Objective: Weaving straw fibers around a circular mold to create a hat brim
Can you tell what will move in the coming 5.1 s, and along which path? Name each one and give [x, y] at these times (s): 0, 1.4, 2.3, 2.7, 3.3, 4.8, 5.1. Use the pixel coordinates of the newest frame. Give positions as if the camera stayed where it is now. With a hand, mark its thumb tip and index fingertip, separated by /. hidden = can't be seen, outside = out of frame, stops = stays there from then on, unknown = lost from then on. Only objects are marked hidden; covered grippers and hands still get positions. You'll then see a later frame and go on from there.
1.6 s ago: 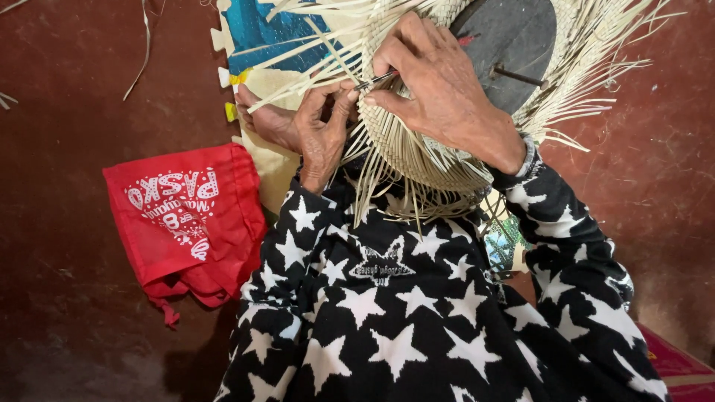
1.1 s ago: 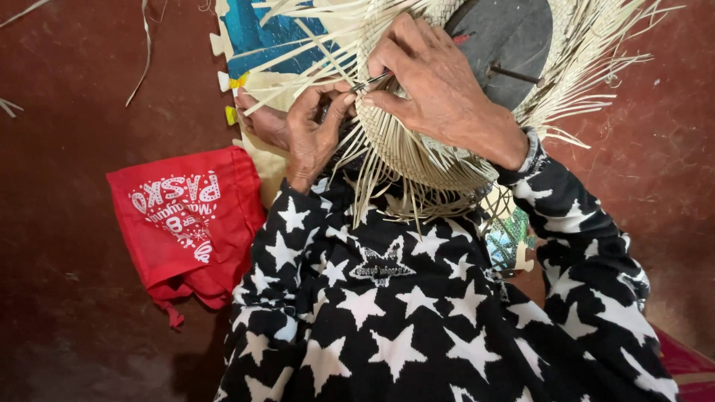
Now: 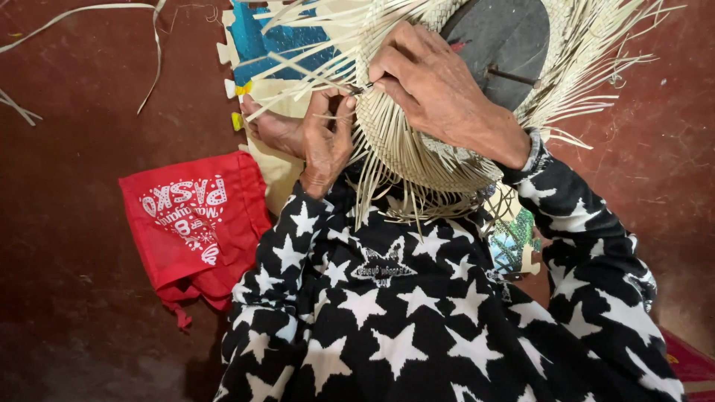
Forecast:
right hand: [382, 80]/[383, 81] [381, 77]/[376, 60] [396, 68]/[380, 65] [392, 72]/[385, 69] [389, 79]/[386, 78] [403, 69]/[391, 76] [401, 78]/[390, 78]

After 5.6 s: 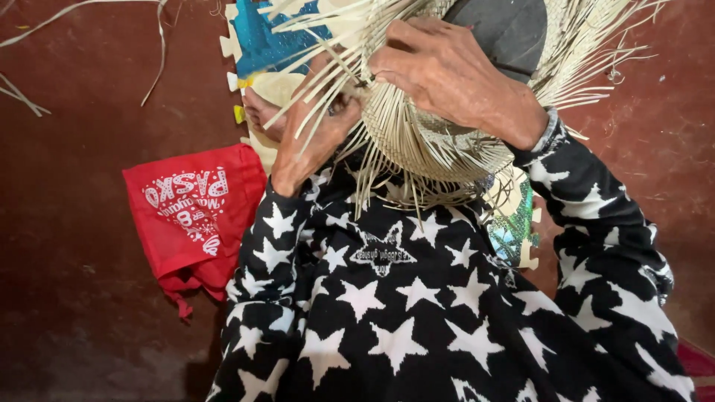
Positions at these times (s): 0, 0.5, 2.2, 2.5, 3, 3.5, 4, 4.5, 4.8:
thin metal weaving tool with red handle: [418, 56] [416, 55] [501, 29] [419, 54] [400, 53] [392, 49] [390, 51] [395, 54] [389, 48]
left hand: [359, 102]/[349, 53] [355, 84]/[336, 58] [334, 108]/[308, 83] [332, 113]/[329, 101] [354, 96]/[352, 86] [360, 102]/[355, 83] [358, 97]/[357, 83] [355, 94]/[350, 84] [364, 96]/[367, 87]
right hand: [384, 72]/[385, 70] [394, 64]/[385, 67] [447, 16]/[461, 13] [377, 87]/[366, 66] [359, 84]/[352, 61] [353, 81]/[347, 64] [354, 79]/[346, 59] [361, 76]/[366, 65] [355, 70]/[356, 65]

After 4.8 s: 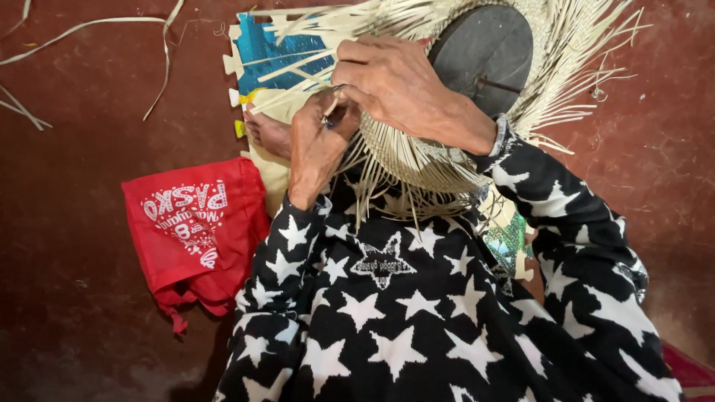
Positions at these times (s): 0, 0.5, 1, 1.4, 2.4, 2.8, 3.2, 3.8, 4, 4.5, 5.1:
thin metal weaving tool with red handle: [382, 69] [413, 101] [388, 61] [388, 78] [388, 78] [393, 78] [436, 93] [399, 145] [395, 150] [393, 71] [381, 71]
left hand: [359, 113]/[361, 105] [353, 108]/[356, 103] [356, 109]/[347, 96] [355, 106]/[341, 104] [359, 103]/[309, 86] [359, 108]/[341, 93] [353, 98]/[346, 97] [357, 123]/[338, 96] [359, 107]/[345, 95] [357, 108]/[349, 90] [346, 113]/[351, 98]
right hand: [350, 89]/[351, 85] [384, 125]/[373, 129] [344, 86]/[341, 84] [374, 92]/[352, 91] [371, 85]/[361, 94] [368, 102]/[366, 94] [397, 114]/[395, 109] [376, 163]/[354, 164] [378, 169]/[354, 171] [354, 86]/[345, 69] [344, 96]/[344, 85]

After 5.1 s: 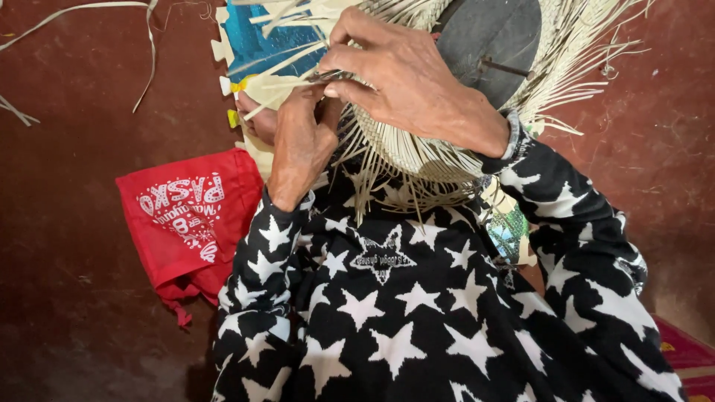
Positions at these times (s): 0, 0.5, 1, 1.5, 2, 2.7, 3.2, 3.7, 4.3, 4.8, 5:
thin metal weaving tool with red handle: [374, 58] [398, 15] [384, 66] [385, 58] [375, 57] [407, 53] [419, 51] [423, 53] [419, 57] [423, 59] [416, 54]
left hand: [339, 104]/[343, 87] [336, 103]/[337, 83] [346, 103]/[342, 97] [345, 100]/[345, 97] [340, 102]/[344, 100] [348, 96]/[348, 83] [346, 96]/[343, 76] [351, 92]/[343, 86] [356, 99]/[348, 82] [346, 90]/[315, 75] [350, 99]/[344, 87]
right hand: [336, 86]/[334, 74] [349, 39]/[352, 28] [342, 93]/[349, 74] [341, 73]/[337, 61] [338, 77]/[328, 70] [383, 62]/[374, 64] [401, 55]/[372, 61] [400, 58]/[373, 57] [405, 63]/[373, 65] [381, 64]/[372, 62] [390, 56]/[377, 62]

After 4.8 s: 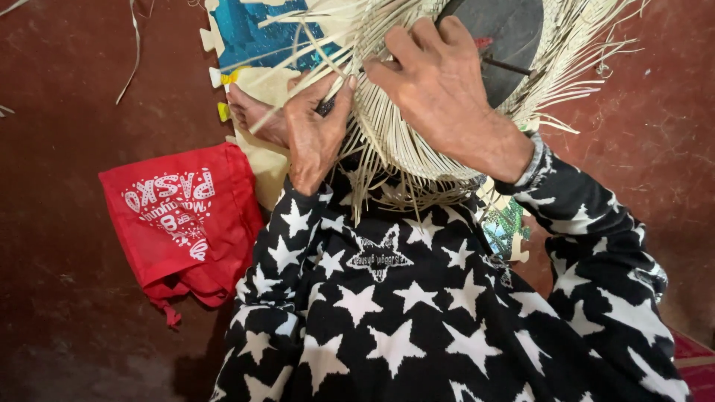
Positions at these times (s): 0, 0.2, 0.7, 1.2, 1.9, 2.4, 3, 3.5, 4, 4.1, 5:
thin metal weaving tool with red handle: [429, 55] [422, 49] [413, 48] [412, 46] [410, 55] [413, 53] [410, 54] [411, 54] [408, 52] [410, 52] [403, 54]
left hand: [350, 85]/[319, 69] [354, 94]/[347, 83] [355, 84]/[354, 80] [350, 90]/[351, 93] [348, 96]/[347, 81] [350, 97]/[346, 78] [346, 103]/[344, 77] [329, 158]/[332, 123] [327, 112]/[328, 80] [339, 110]/[349, 83] [348, 101]/[341, 100]
right hand: [387, 59]/[378, 57] [396, 52]/[383, 57] [386, 63]/[390, 67] [377, 65]/[386, 67] [407, 63]/[377, 64] [396, 60]/[388, 69] [377, 70]/[388, 68] [383, 66]/[389, 66] stops

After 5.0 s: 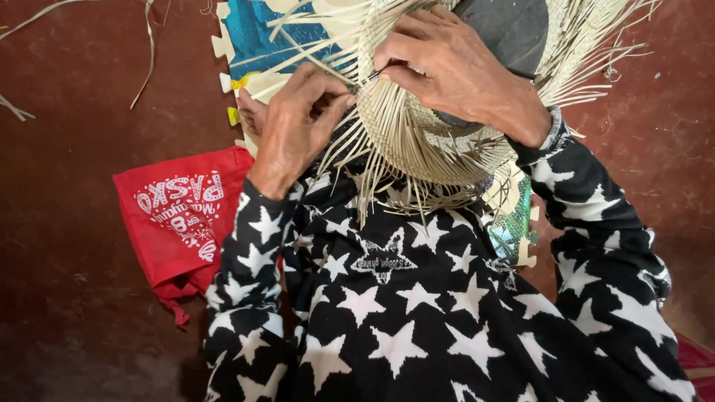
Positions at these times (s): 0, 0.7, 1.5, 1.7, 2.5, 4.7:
left hand: [351, 102]/[345, 101] [355, 99]/[349, 90] [363, 97]/[353, 90] [346, 89]/[331, 82] [368, 88]/[333, 70] [353, 93]/[336, 88]
right hand: [387, 70]/[390, 68] [388, 71]/[391, 66] [401, 79]/[382, 69] [398, 76]/[380, 68] [403, 77]/[376, 76] [432, 51]/[437, 55]

